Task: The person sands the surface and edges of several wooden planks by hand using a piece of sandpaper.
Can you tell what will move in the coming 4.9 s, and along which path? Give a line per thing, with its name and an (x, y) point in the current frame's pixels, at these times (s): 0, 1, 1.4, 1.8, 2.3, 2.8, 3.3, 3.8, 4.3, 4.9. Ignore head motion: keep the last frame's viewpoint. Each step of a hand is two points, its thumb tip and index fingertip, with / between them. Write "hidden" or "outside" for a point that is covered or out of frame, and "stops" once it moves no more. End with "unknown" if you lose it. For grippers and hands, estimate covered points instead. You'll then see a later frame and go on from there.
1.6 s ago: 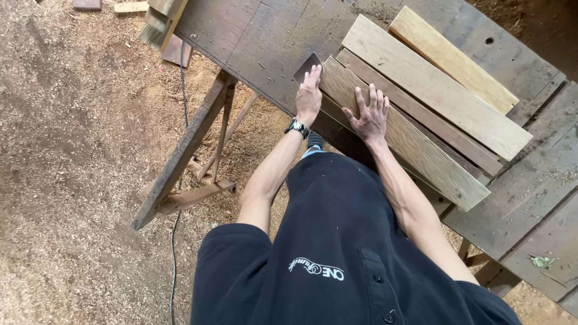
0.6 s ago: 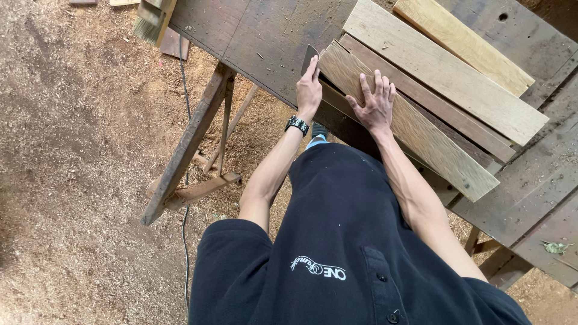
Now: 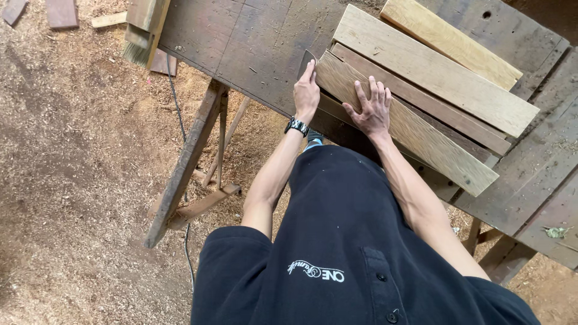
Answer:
dark brown sandpaper piece: (307, 64) (312, 58) (314, 58) (313, 56) (314, 58) (311, 66) (320, 85) (379, 109) (415, 175) (439, 209)
light wooden plank with a dark knot: (406, 122) (410, 122) (411, 124) (406, 123) (405, 122) (403, 125) (398, 123) (402, 130) (400, 143) (398, 142)
left hand: (312, 74)/(312, 61) (318, 69)/(322, 56) (320, 68)/(324, 54) (318, 67)/(322, 54) (319, 72)/(326, 57) (316, 84)/(324, 65) (326, 102)/(334, 84) (378, 120)/(382, 112) (359, 140)/(394, 110) (343, 147)/(374, 112)
right hand: (344, 106)/(357, 83) (344, 106)/(358, 82) (345, 105)/(359, 82) (343, 105)/(357, 82) (342, 107)/(356, 84) (341, 109)/(354, 86) (348, 102)/(358, 83) (371, 127)/(390, 104) (424, 173)/(425, 171) (448, 197)/(439, 192)

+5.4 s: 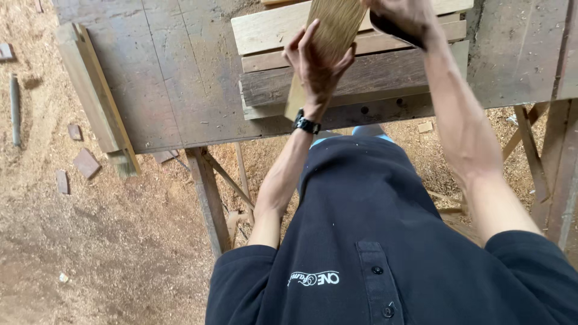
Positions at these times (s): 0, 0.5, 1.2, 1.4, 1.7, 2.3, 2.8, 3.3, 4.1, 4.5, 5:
dark brown sandpaper piece: (396, 29) (440, 11) (412, 70) (397, 109) (385, 119) (390, 111) (389, 85) (400, 56) (424, 37) (411, 42) (457, 43)
light wooden plank with a dark knot: (332, 32) (387, 40) (325, 61) (331, 73) (342, 73) (348, 76) (351, 77) (349, 77) (349, 75) (354, 75) (359, 73)
left hand: (353, 50)/(311, 24) (344, 17)/outside (307, 67)/(306, 62) (297, 72)/(296, 73) (292, 79)/(295, 84) (292, 103)/(297, 102) (335, 105)/(335, 79) (330, 105)/(336, 80) (330, 109)/(338, 79) (336, 109)/(340, 78) (348, 102)/(347, 78)
right hand: (347, 36)/outside (385, 25)/(394, 4) (382, 55)/(395, 25) (374, 95)/(393, 57) (372, 104)/(387, 70) (383, 87)/(389, 70) (394, 71)/(403, 54) (386, 72)/(398, 55) (418, 52)/(417, 42) (415, 59)/(413, 54) (444, 62)/(438, 40)

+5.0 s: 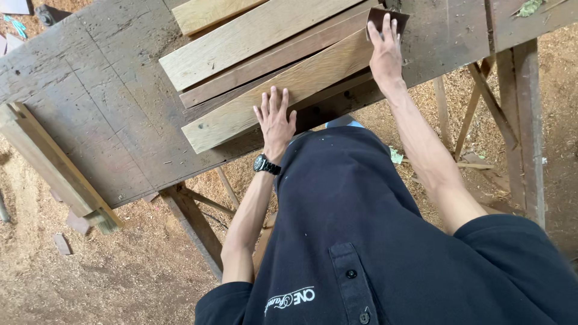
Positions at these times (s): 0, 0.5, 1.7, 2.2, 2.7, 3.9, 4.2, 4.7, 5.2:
dark brown sandpaper piece: (387, 23) (380, 23) (384, 24) (382, 22) (381, 16) (378, 30) (375, 2) (372, 2) (367, 18)
light wooden plank with a dark knot: (294, 84) (287, 88) (286, 82) (281, 85) (279, 89) (277, 90) (280, 88) (276, 89) (275, 92)
left hand: (295, 112)/(286, 89) (343, 76)/(353, 61) (335, 74)/(351, 53) (333, 74)/(349, 53) stops
right hand: (379, 46)/(367, 25) (374, 43)/(362, 26) (380, 44)/(368, 23) (378, 39)/(365, 22) (375, 36)/(364, 17) (376, 47)/(362, 30) (374, 24)/(360, 5) (373, 22)/(357, 8) (366, 28)/(350, 17)

